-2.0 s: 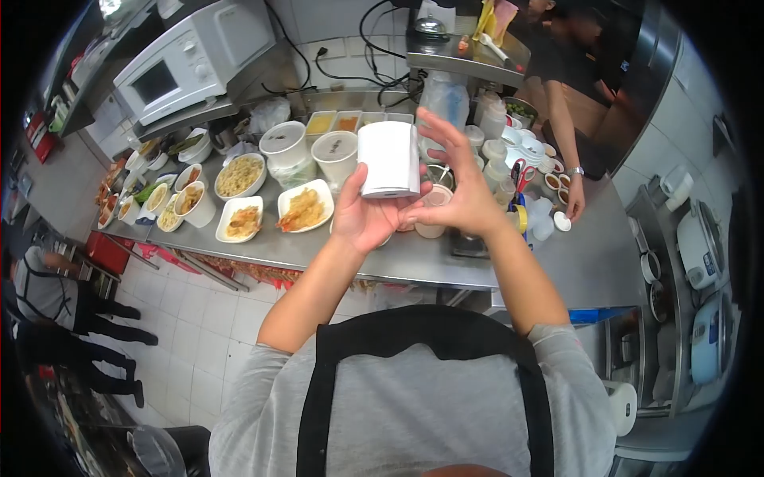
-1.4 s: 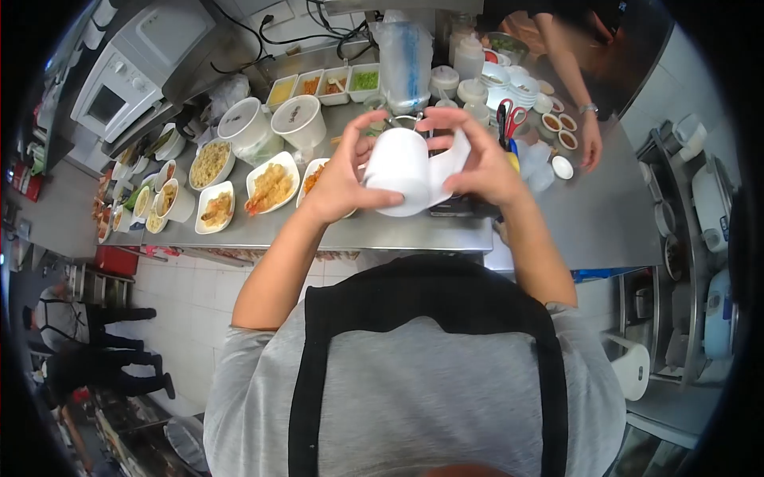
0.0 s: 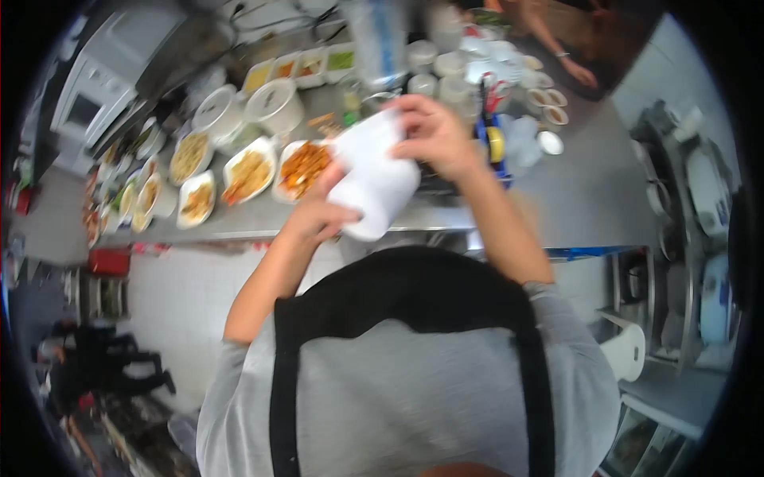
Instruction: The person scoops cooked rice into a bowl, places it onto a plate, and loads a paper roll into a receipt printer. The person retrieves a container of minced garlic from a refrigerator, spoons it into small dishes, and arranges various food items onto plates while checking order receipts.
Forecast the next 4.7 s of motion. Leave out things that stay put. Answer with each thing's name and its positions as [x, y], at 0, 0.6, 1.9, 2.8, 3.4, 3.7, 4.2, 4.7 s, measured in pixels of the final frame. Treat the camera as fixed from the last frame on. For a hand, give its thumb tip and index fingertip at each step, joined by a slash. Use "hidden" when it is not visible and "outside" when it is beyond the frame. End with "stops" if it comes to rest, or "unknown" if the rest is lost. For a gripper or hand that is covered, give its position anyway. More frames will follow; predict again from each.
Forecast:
white receipt paper roll: [374, 194] [396, 161] hidden hidden hidden hidden hidden hidden
left hand: [355, 219]/[366, 156] [390, 214]/[384, 101] unknown
right hand: [392, 154]/[394, 114] [407, 221]/[432, 160] unknown

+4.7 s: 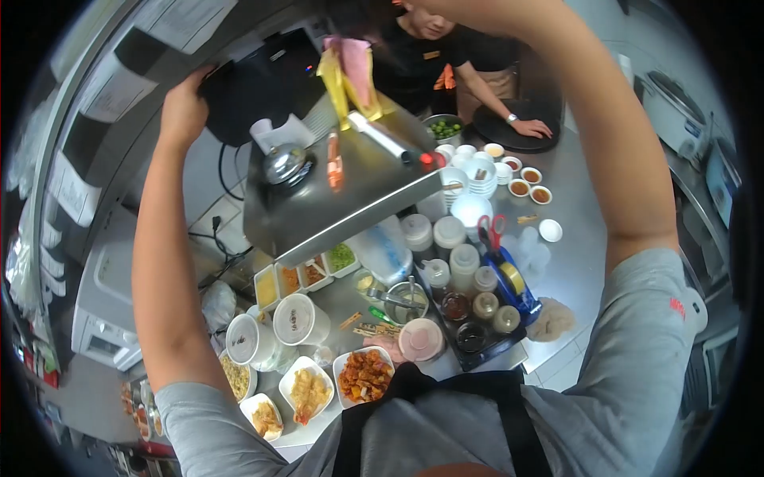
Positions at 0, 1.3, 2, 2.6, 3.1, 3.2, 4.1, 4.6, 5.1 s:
black receipt printer with hinged cover: [263, 86] [278, 93] [270, 88] stops
left hand: [194, 99]/[213, 64] [256, 117]/[249, 81] [621, 436]/[635, 418] [662, 379]/[663, 364] [677, 434]/[677, 423] unknown
right hand: outside [611, 413]/[613, 392] unknown

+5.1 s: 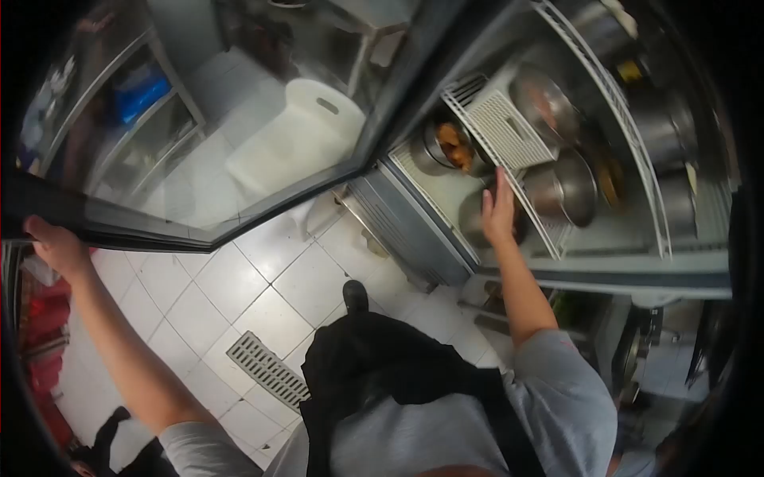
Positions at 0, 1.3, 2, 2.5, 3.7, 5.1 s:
glass refrigerator door: [227, 125] [177, 95] [184, 49] outside [513, 170] hidden
clear tub of minced garlic: hidden hidden [476, 197] outside [88, 347] hidden
clear round plastic lid: hidden hidden [464, 184] [278, 460] [102, 308] [58, 83]
left hand: [46, 220]/[56, 208] [33, 278]/[41, 238] [54, 307]/[44, 283] outside [68, 371]/[76, 337] unknown
right hand: [486, 192]/[498, 171] [490, 154]/[496, 150] [487, 225]/[492, 222] outside [569, 230]/[568, 219] unknown

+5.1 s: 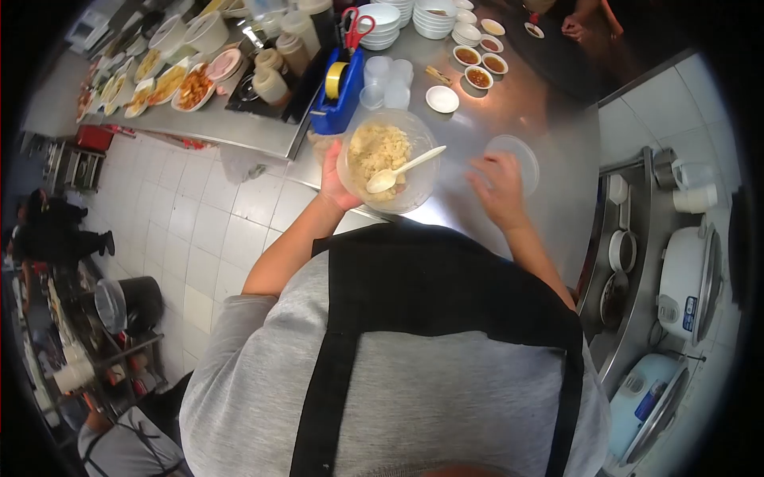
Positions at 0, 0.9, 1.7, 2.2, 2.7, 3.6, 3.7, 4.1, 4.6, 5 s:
clear tub of minced garlic: [388, 161] [415, 131] [433, 124] [436, 118] [437, 110] [410, 133] [409, 133] [406, 133] [398, 131] [403, 128]
white plastic spoon: [403, 169] [430, 120] [447, 125] [463, 131] [452, 137] [461, 94] stops
left hand: [332, 135]/[386, 131] [365, 111]/[411, 107] [384, 93]/[422, 95] [388, 92]/[418, 86] [393, 91]/[417, 82] [357, 121]/[397, 115] unknown
right hand: [466, 177]/[471, 166] [458, 129]/[445, 121] [472, 137]/[462, 135] [476, 140]/[470, 134] [468, 146]/[461, 140] [474, 102]/[471, 97] [468, 107]/[466, 103] [471, 105]/[470, 103] stops

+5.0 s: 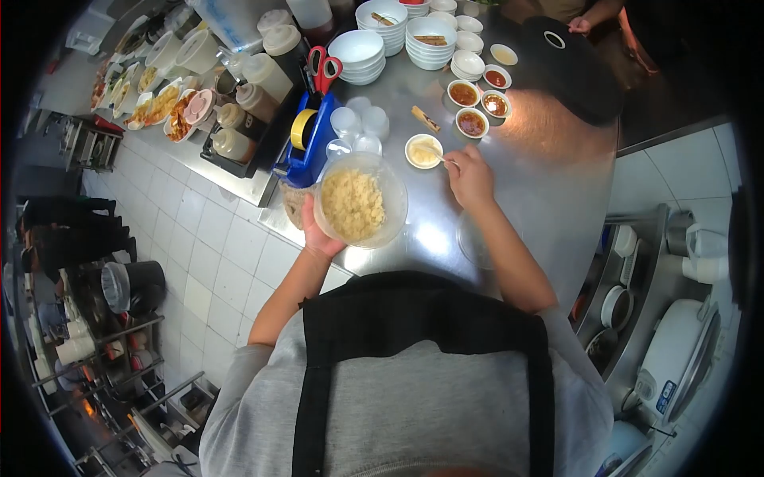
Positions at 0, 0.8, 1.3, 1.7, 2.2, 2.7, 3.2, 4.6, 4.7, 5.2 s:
clear tub of minced garlic: [361, 197] [371, 191] [387, 187] [389, 183] [379, 184] [375, 187] [370, 189] [440, 262] [454, 263] [458, 270]
clear round plastic lid: [489, 238] [489, 238] [489, 238] [489, 238] [489, 238] [489, 238] [489, 238] [592, 325] [599, 326] [479, 340]
white plastic spoon: [438, 156] [418, 165] [393, 218] [407, 215] [437, 154] [443, 155] [442, 158] [465, 257] [477, 261] hidden
right hand: [450, 162]/[449, 159] [442, 180]/[443, 176] [418, 224]/[413, 219] [420, 217]/[419, 212] [455, 162]/[454, 159] [459, 167]/[458, 165] [458, 166]/[457, 165] [587, 337]/[588, 333] [600, 339]/[602, 335] [449, 339]/[456, 341]

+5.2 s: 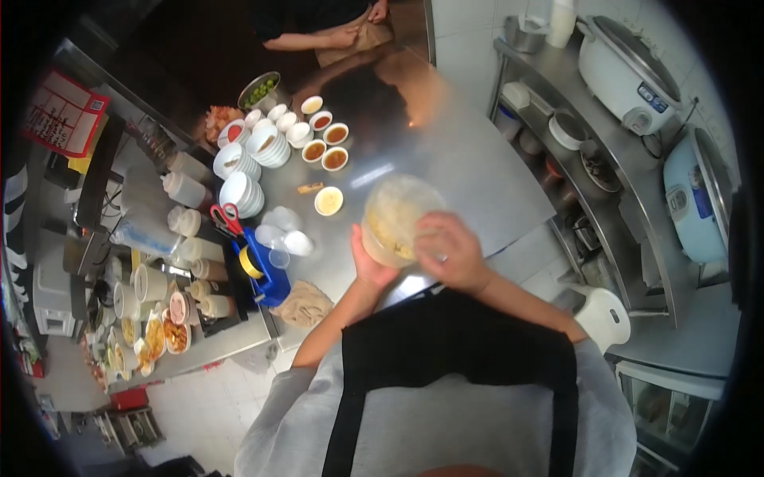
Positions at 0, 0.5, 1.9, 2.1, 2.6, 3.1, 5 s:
glass refrigerator door: [663, 417] [663, 417] [663, 417] [663, 417] hidden hidden [650, 442]
clear tub of minced garlic: [400, 224] [380, 249] outside outside outside hidden hidden
clear round plastic lid: [408, 211] [379, 248] outside outside outside hidden hidden
left hand: [355, 224]/[392, 206] [348, 238]/[353, 229] [599, 476]/[605, 461] outside/[642, 476] unknown
right hand: [423, 250]/[424, 243] [386, 274]/[382, 264] outside outside outside unknown

